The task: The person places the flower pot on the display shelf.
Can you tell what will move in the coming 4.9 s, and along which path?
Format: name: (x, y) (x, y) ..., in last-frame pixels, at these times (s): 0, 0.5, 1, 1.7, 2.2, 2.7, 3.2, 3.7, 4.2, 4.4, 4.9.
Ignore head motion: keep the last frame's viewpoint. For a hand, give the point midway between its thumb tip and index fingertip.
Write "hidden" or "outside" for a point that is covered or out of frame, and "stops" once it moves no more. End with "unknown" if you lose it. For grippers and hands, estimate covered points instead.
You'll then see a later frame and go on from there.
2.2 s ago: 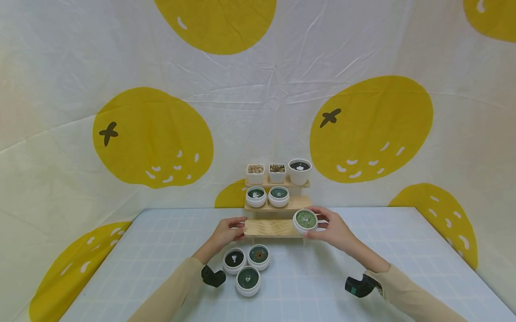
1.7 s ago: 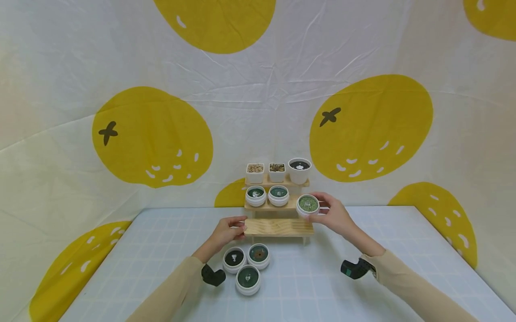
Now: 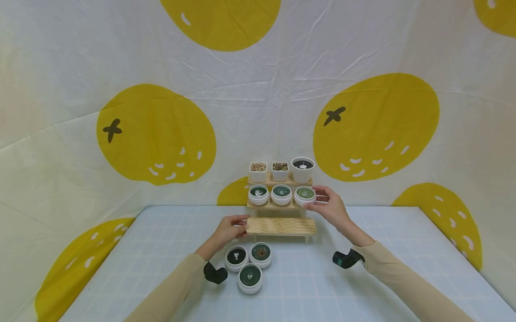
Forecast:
right hand: (309, 196) (310, 196) (310, 196) (315, 203) (310, 215) (295, 236) (282, 251) (274, 257) (268, 258) stops

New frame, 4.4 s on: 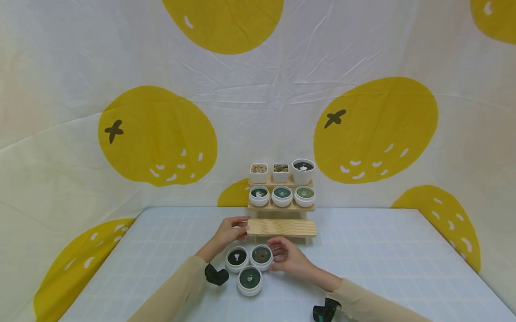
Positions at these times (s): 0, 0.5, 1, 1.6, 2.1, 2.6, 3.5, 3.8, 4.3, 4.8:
white round pot with green filling and orange center: (261, 257) (262, 257) (262, 257) (268, 249) (270, 239) (270, 228) (263, 225) (262, 224) (259, 223) (259, 221)
right hand: (268, 258) (265, 260) (262, 261) (267, 255) (269, 243) (270, 231) (264, 227) stops

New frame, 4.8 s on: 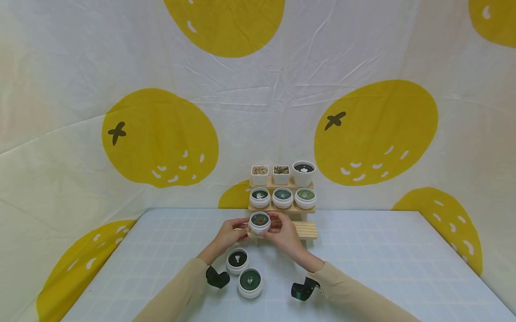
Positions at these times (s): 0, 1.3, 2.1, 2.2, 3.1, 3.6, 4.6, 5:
white round pot with dark green filling: (250, 283) (250, 283) (250, 283) (250, 283) (250, 283) (249, 282) (260, 278) (270, 266)
right hand: (263, 226) (267, 230) (263, 254) (261, 258) (251, 279) (249, 285) (260, 282) (268, 272)

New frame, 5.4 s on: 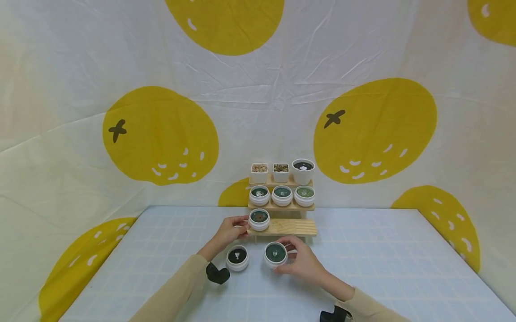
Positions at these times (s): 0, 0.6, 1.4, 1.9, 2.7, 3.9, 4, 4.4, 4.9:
white round pot with dark green filling: (276, 255) (287, 238) (286, 225) (284, 222) stops
right hand: (274, 259) (287, 242) (287, 227) (286, 225) (286, 223) (289, 220) (288, 220) (281, 229) (269, 244)

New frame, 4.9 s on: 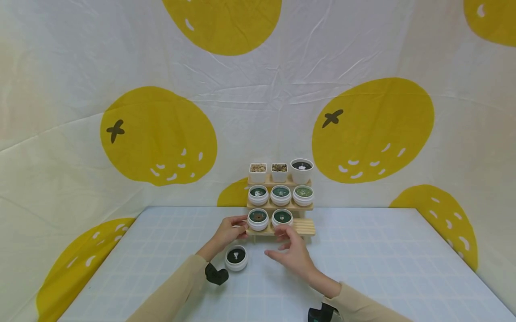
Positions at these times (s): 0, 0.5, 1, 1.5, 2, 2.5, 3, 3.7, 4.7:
white round pot with black filling: (236, 258) (236, 258) (236, 258) (236, 258) (236, 258) (236, 258) (237, 259) (254, 259) (306, 245)
right hand: (268, 243) (257, 251) (246, 257) (239, 260) (236, 261) (236, 261) (236, 262) (254, 262) (307, 248)

